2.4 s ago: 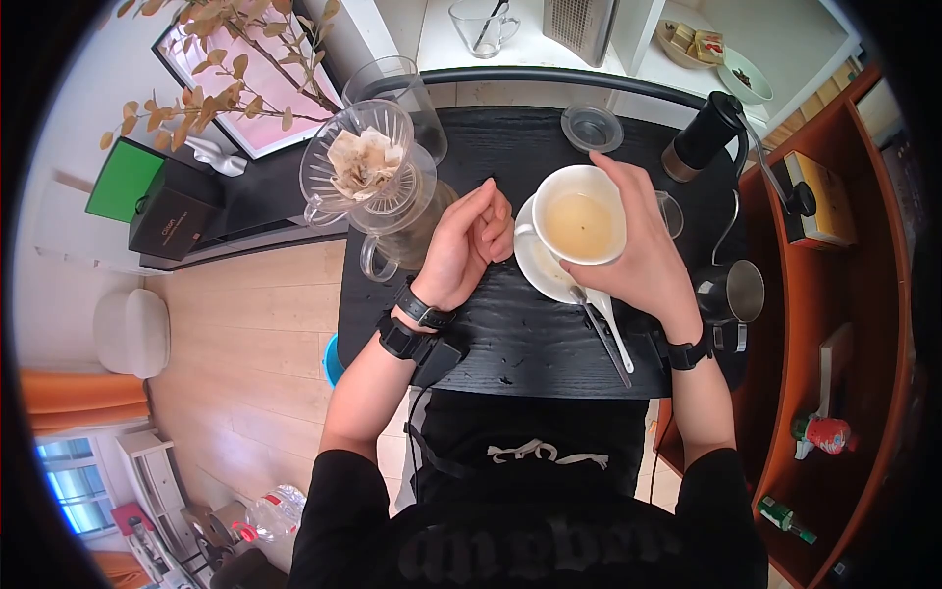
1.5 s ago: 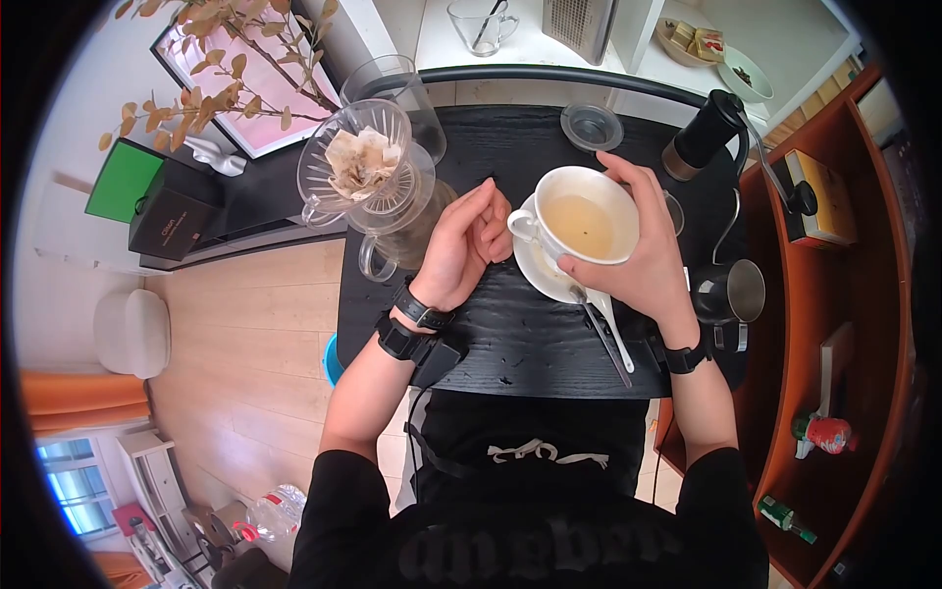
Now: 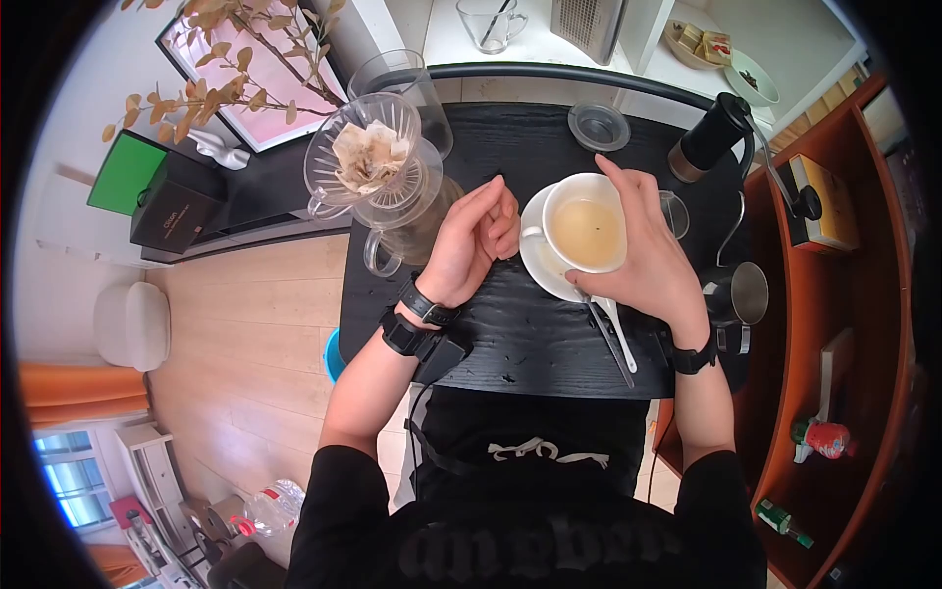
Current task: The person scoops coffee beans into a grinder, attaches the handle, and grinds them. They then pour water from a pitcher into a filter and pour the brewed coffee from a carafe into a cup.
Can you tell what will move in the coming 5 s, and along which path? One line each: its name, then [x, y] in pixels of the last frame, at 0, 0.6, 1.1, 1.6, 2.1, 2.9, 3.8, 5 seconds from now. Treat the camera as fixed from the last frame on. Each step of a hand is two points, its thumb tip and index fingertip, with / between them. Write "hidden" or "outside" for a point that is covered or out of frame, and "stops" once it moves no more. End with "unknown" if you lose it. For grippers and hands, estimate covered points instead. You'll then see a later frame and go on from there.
steel gooseneck pitcher: [734, 294] [734, 294] [734, 294] [734, 294] [734, 294] [716, 314] [707, 326] [736, 288]
left hand: [491, 176]/[502, 215] [486, 174]/[500, 214] [497, 179]/[508, 214] [534, 207]/[529, 229] [536, 208]/[530, 231] [537, 207]/[531, 239] stops
right hand: [580, 270]/[605, 160] [578, 270]/[588, 163] [571, 267]/[591, 157] [713, 328]/[732, 280] [745, 338]/[734, 339] [754, 350]/[752, 372] [744, 344]/[772, 364] [766, 321]/[761, 323]

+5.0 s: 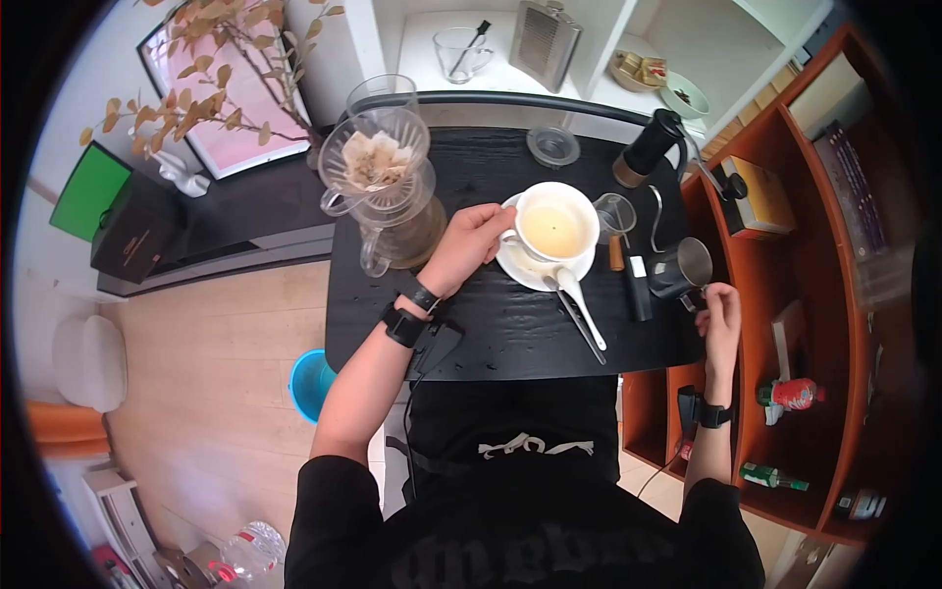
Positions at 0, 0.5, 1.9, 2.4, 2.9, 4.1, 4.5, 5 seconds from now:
clear dripper with paper filter: [375, 159] [375, 159] [375, 159] [375, 159] [375, 159] [594, 112] [584, 126] [574, 124]
left hand: [514, 210]/[508, 238] [513, 203]/[510, 219] [430, 268]/[432, 249] [411, 238]/[410, 238] [387, 191]/[380, 188] [594, 138]/[595, 67] [584, 155]/[579, 86] [589, 104]/[568, 50]
right hand: [713, 290]/[708, 293] [723, 314]/[743, 293] [700, 330]/[717, 307] [699, 331]/[714, 308] [700, 334]/[712, 312] [729, 372]/[744, 354] [732, 381]/[747, 366] [708, 365]/[721, 348]

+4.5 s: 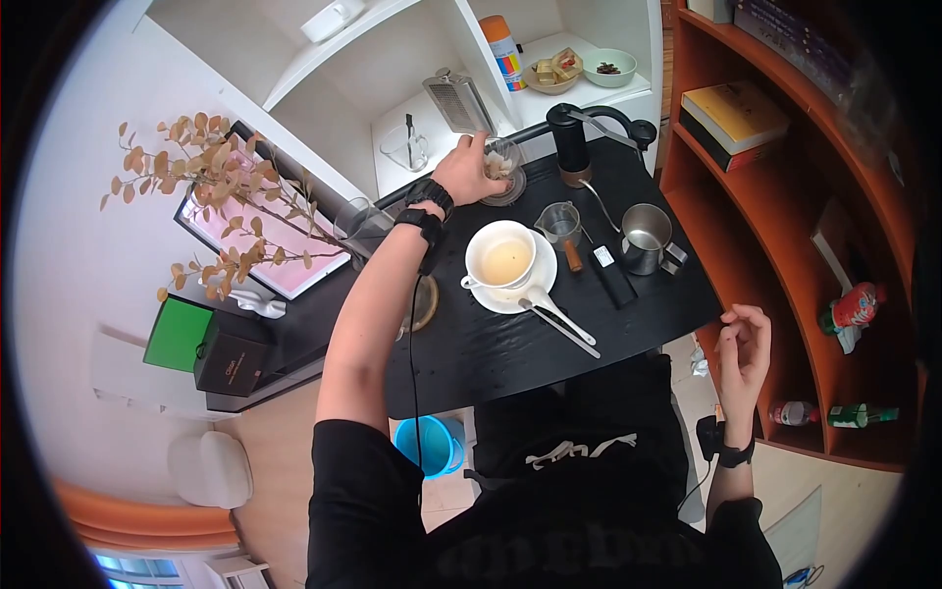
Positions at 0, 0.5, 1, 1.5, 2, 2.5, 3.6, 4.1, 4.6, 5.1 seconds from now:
ribbed glass carafe: [418, 302] [418, 302] [400, 293] [397, 301] [376, 309] [389, 331] [384, 334] [389, 335] [390, 352] [404, 329]
left hand: [509, 187]/[482, 132] [388, 199]/[373, 166] [373, 325]/[381, 327] [361, 314]/[363, 345] [349, 345]/[361, 375] [336, 361]/[338, 400] [354, 384]/[365, 418] [368, 378]/[368, 412] [368, 384]/[367, 421] [373, 346]/[373, 382]
right hand: [726, 331]/[733, 308] [691, 324]/[696, 301] [649, 317]/[650, 290] [658, 327]/[662, 300] [653, 325]/[654, 300] [650, 325]/[649, 307] [648, 324]/[642, 322] [649, 324]/[642, 323] [645, 325]/[639, 316] [625, 323]/[616, 314]

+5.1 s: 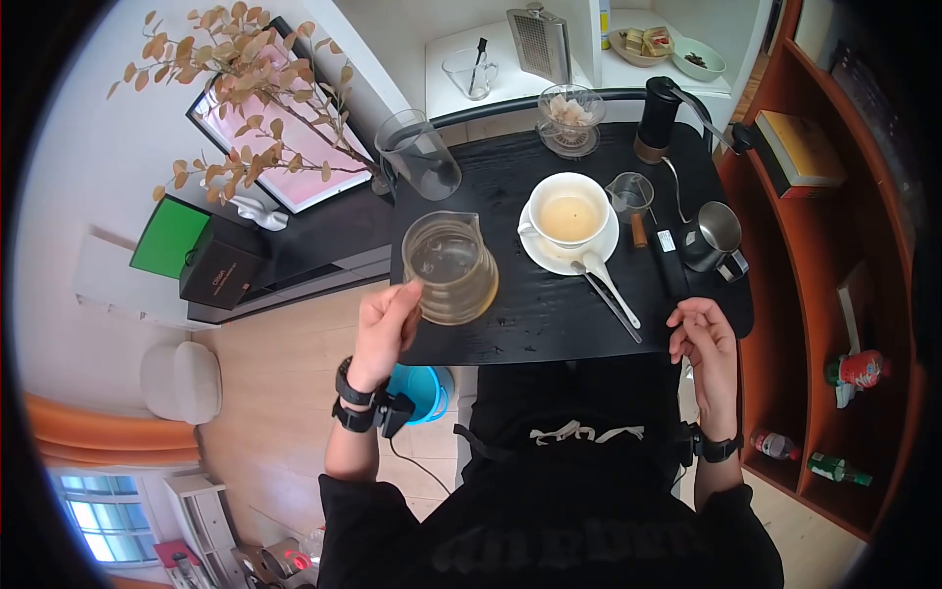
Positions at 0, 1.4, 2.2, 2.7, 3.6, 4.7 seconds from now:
ribbed glass carafe: [449, 268] [486, 207] [440, 209] [446, 224] stops
left hand: [412, 281]/[403, 325] [526, 182]/[477, 200] [391, 198]/[377, 240] [413, 228]/[409, 266] [426, 272]/[405, 268] [493, 322]/[483, 322]

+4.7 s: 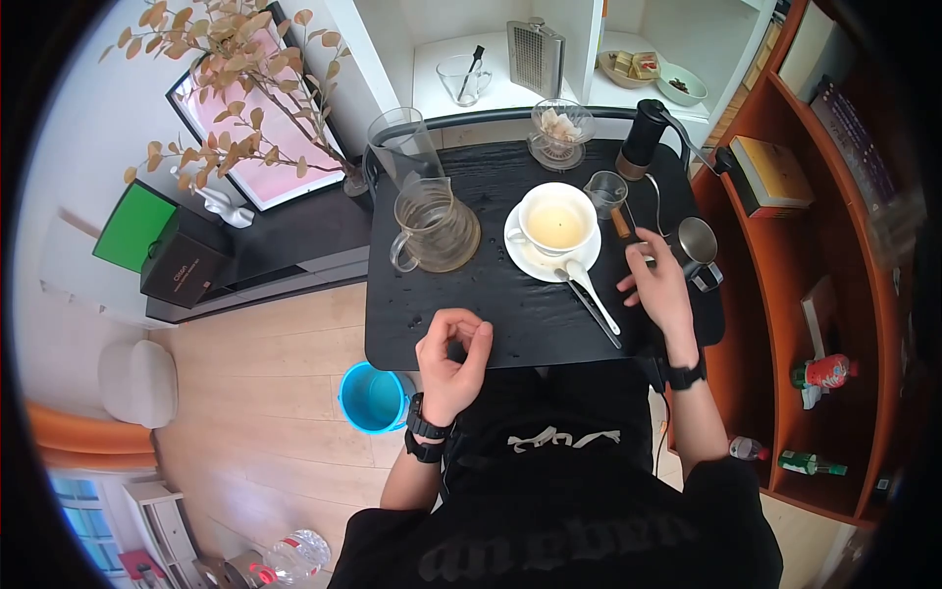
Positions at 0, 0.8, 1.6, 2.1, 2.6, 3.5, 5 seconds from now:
left hand: [486, 324]/[476, 324] [519, 232]/[522, 246] [522, 233]/[524, 259] [508, 239]/[511, 267] [523, 235]/[527, 263] [516, 247]/[527, 251] [427, 357]/[423, 365]
right hand: [632, 252]/[637, 234] [663, 329]/[653, 315] [662, 339]/[650, 331] stops

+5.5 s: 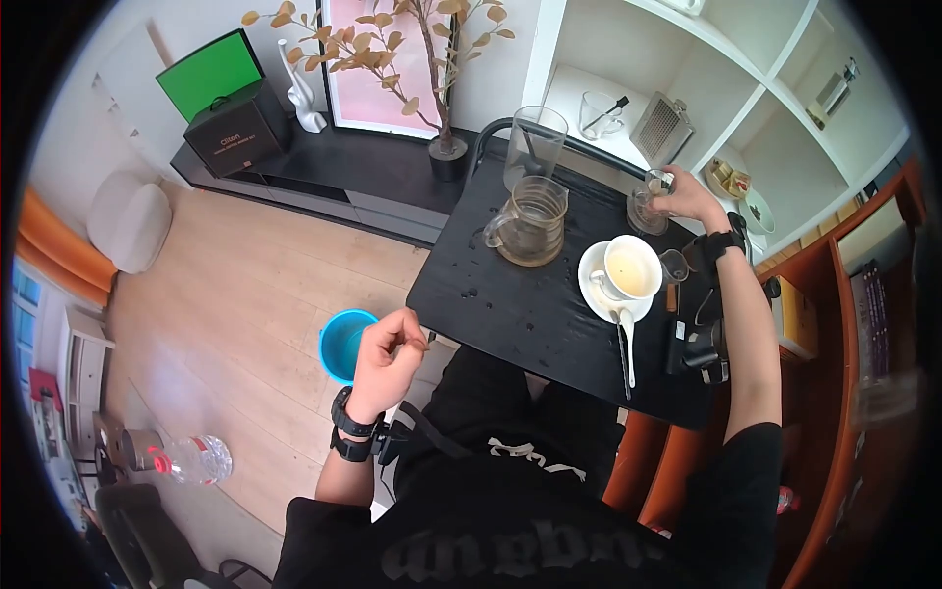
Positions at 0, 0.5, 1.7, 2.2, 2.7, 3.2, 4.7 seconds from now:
steel gooseneck pitcher: [702, 346] [702, 346] [707, 344] [725, 272] [673, 179] [694, 177] [701, 344]
clear dripper with paper filter: [655, 193] [556, 163] [549, 172] stops
left hand: [417, 345]/[416, 351] [412, 347]/[411, 353] [480, 323]/[480, 329] [443, 343]/[443, 348] [409, 356]/[408, 361] [397, 375]/[398, 380] [519, 222]/[513, 193]
right hand: [653, 206]/[665, 165] [568, 193]/[561, 125] [723, 377]/[714, 379] [769, 319]/[757, 323] [719, 161]/[725, 185] [744, 144]/[753, 171] [718, 380]/[714, 380]

